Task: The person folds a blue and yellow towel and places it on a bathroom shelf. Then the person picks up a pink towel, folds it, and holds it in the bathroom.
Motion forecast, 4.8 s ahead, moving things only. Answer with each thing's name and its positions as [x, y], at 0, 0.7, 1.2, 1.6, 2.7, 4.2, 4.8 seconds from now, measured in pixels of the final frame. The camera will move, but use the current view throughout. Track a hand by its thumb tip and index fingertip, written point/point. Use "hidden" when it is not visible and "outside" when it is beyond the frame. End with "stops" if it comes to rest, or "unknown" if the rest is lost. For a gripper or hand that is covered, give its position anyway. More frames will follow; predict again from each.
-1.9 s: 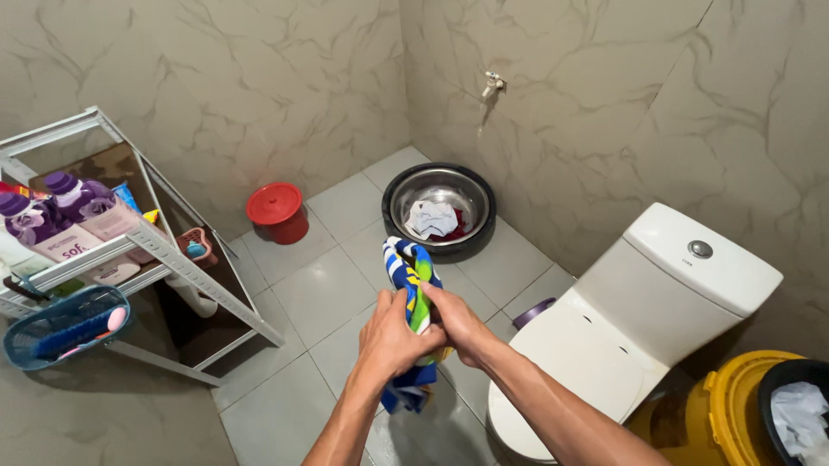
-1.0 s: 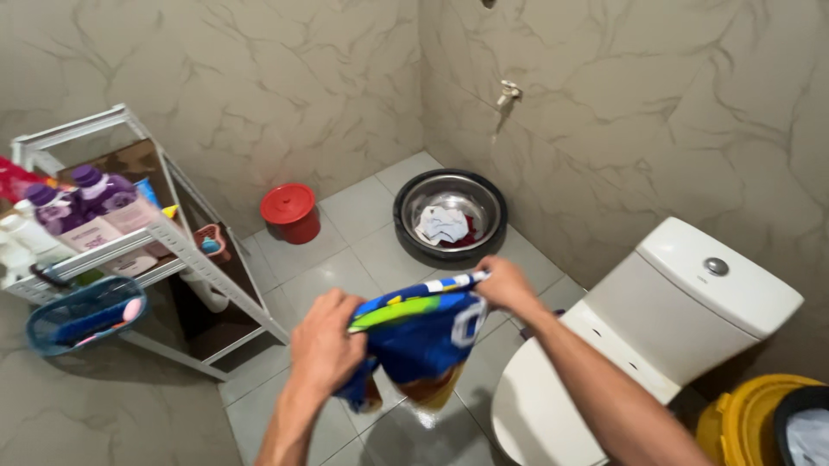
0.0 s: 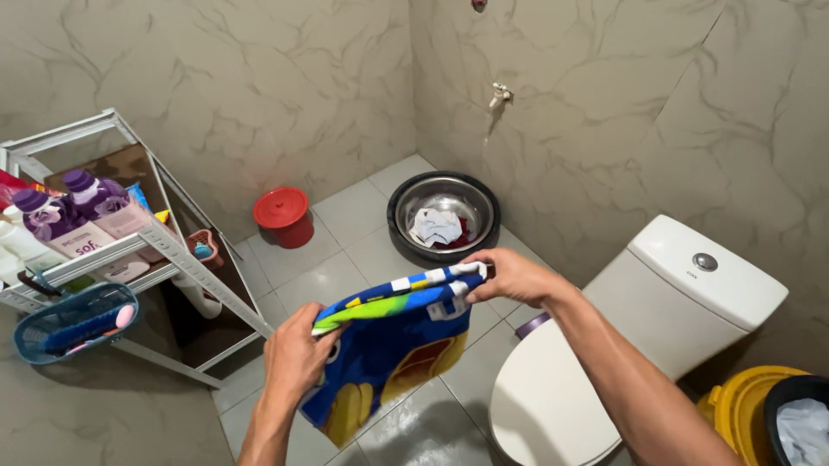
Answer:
blue and yellow printed towel: [391, 339] [419, 345] [380, 329] [354, 342] [361, 309] [409, 342] [400, 323]
left hand: [346, 322]/[326, 319] [412, 306]/[403, 280] [331, 300]/[334, 294] [319, 292]/[328, 282] [247, 306]/[267, 297] [336, 352]/[335, 336] [279, 327]/[289, 314]
right hand: [469, 292]/[459, 273] [409, 287]/[405, 266] [458, 304]/[450, 284] [465, 287]/[455, 284] [462, 230]/[435, 238] [418, 292]/[409, 266] [411, 275]/[400, 257]

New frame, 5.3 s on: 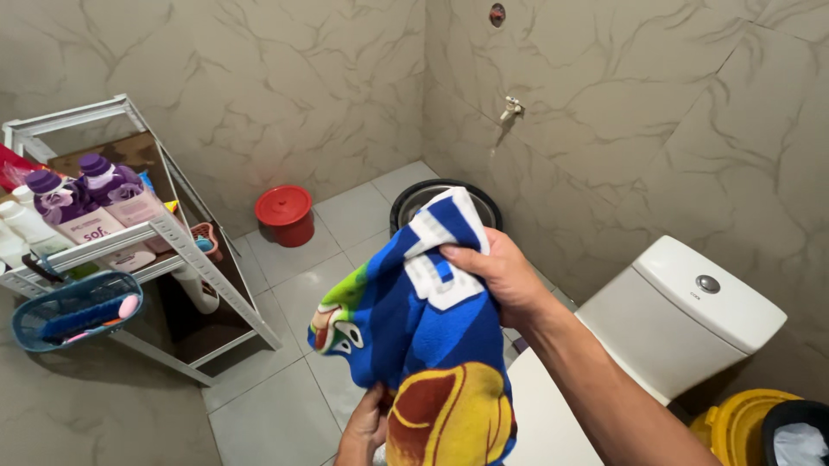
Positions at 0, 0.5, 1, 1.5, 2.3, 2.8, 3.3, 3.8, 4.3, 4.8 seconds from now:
blue and yellow printed towel: [421, 334] [449, 340] [432, 320] [416, 358] [422, 327] [412, 321] [427, 344] [402, 344] [395, 345] [397, 320]
left hand: [364, 381]/[397, 364] [359, 335]/[386, 327] [354, 330]/[360, 310] [329, 335]/[334, 330] [342, 354]/[340, 310] [323, 357]/[314, 323] [423, 335]/[416, 301] [378, 323]/[380, 297] [372, 302]/[363, 286] [365, 342]/[359, 308]
right hand: [447, 251]/[431, 242] [516, 246]/[495, 251] [549, 270]/[512, 271] [504, 321]/[499, 303] [507, 311]/[501, 267] [484, 288]/[483, 265] [425, 304]/[415, 267] [487, 307]/[450, 295] [420, 326]/[422, 281] [435, 235]/[414, 238]

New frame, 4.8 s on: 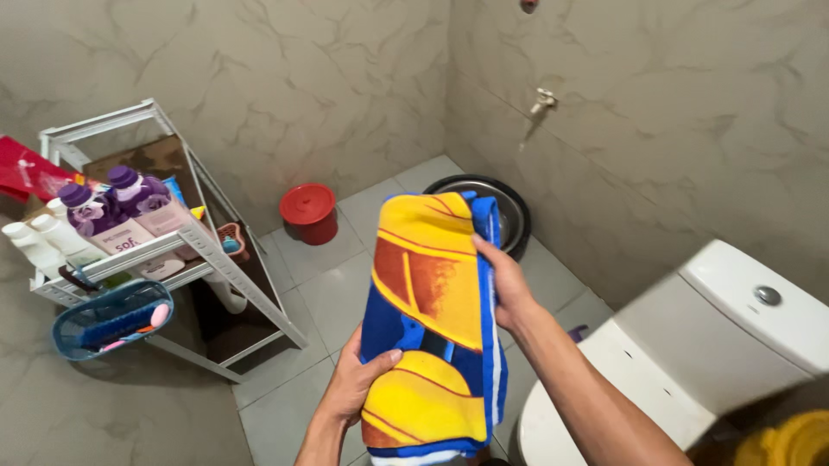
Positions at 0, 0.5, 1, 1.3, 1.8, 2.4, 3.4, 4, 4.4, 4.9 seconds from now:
blue and yellow printed towel: [431, 330] [402, 229] [345, 141] [311, 100] [286, 56] [203, 51] [117, 102] [131, 136] [133, 142] [118, 127]
left hand: [399, 354]/[392, 316] [331, 308]/[358, 292] [346, 271]/[333, 272] [303, 231]/[303, 236] [300, 190]/[277, 196] [234, 197]/[209, 214] [213, 239]/[202, 258] [249, 219]/[241, 229] [220, 230]/[222, 244] [214, 224]/[219, 245]
right hand: [472, 241]/[448, 243] [446, 205]/[434, 202] [389, 155]/[385, 152] [371, 131]/[368, 133] [337, 110]/[329, 119] [240, 122]/[237, 134] [152, 156]/[143, 161] [130, 209]/[119, 215] [136, 221]/[119, 212] [139, 209]/[111, 200]

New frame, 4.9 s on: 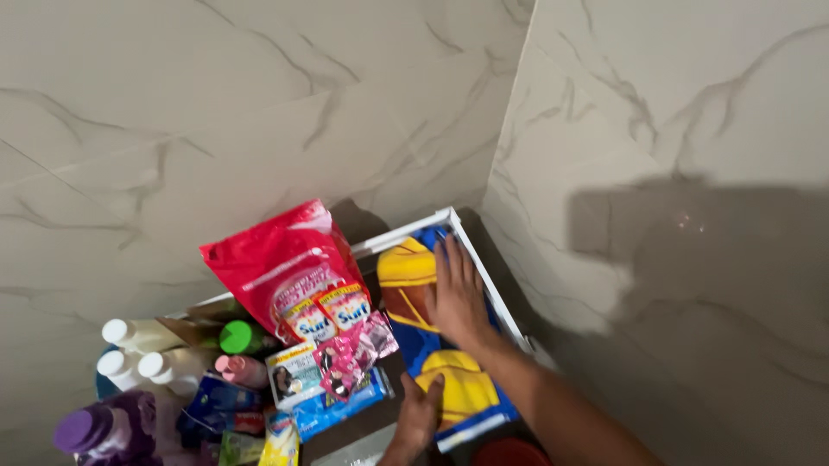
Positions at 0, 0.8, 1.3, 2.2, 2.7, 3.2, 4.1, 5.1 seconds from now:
blue and yellow printed towel: [438, 339] [414, 342] [414, 342] [414, 342] [414, 342] [414, 342] hidden hidden
left hand: [437, 377]/[420, 375] [424, 373]/[400, 365] [401, 385]/[390, 375] outside outside outside outside unknown
right hand: [428, 288]/[440, 250] [447, 328]/[459, 293] [442, 346]/[447, 308] [281, 389]/[272, 343] outside outside outside unknown

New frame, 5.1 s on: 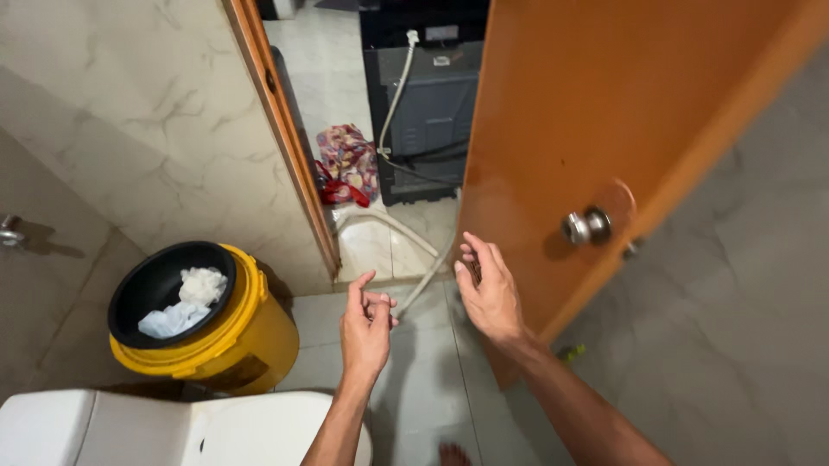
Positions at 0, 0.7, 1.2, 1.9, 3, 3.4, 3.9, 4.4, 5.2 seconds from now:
pink towel: hidden outside outside outside outside outside outside [389, 13] [336, 84]
left hand: [384, 298]/[375, 273] [387, 215]/[373, 188] [395, 141]/[386, 116] [426, 84]/[419, 66] [434, 41]/[432, 30] [436, 25]/[426, 9] [379, 20]/[397, 13] [371, 62]/[389, 55] [303, 140]/[323, 132]
right hand: [461, 266]/[467, 236] [450, 191]/[460, 163] [448, 120]/[462, 96] [471, 70]/[483, 49] [483, 32]/[499, 13] [443, 1]/outside [403, 11]/outside [445, 12]/[443, 4] [365, 78]/[355, 60]

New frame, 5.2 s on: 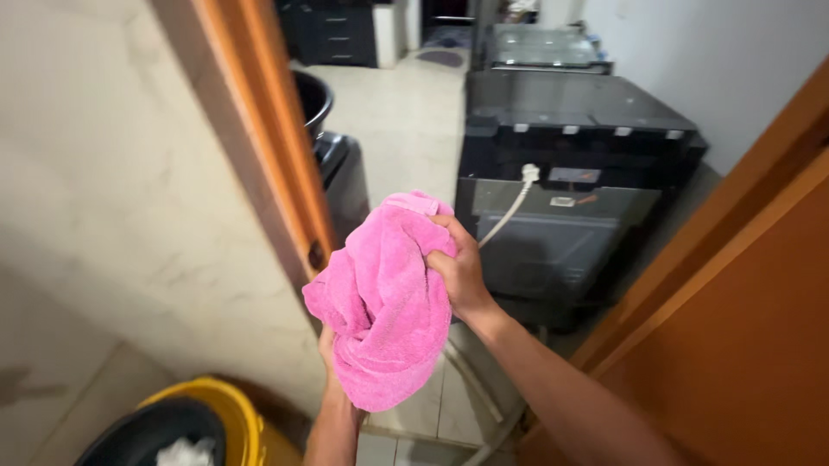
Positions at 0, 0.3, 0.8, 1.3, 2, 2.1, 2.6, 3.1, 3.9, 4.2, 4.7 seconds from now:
pink towel: [385, 298] [309, 355] outside outside outside outside outside hidden hidden hidden hidden
left hand: [329, 311]/[359, 289] [246, 364]/[273, 329] outside outside unknown
right hand: [427, 255]/[416, 227] [353, 279]/[344, 258] [214, 343]/[211, 339] outside outside outside outside unknown

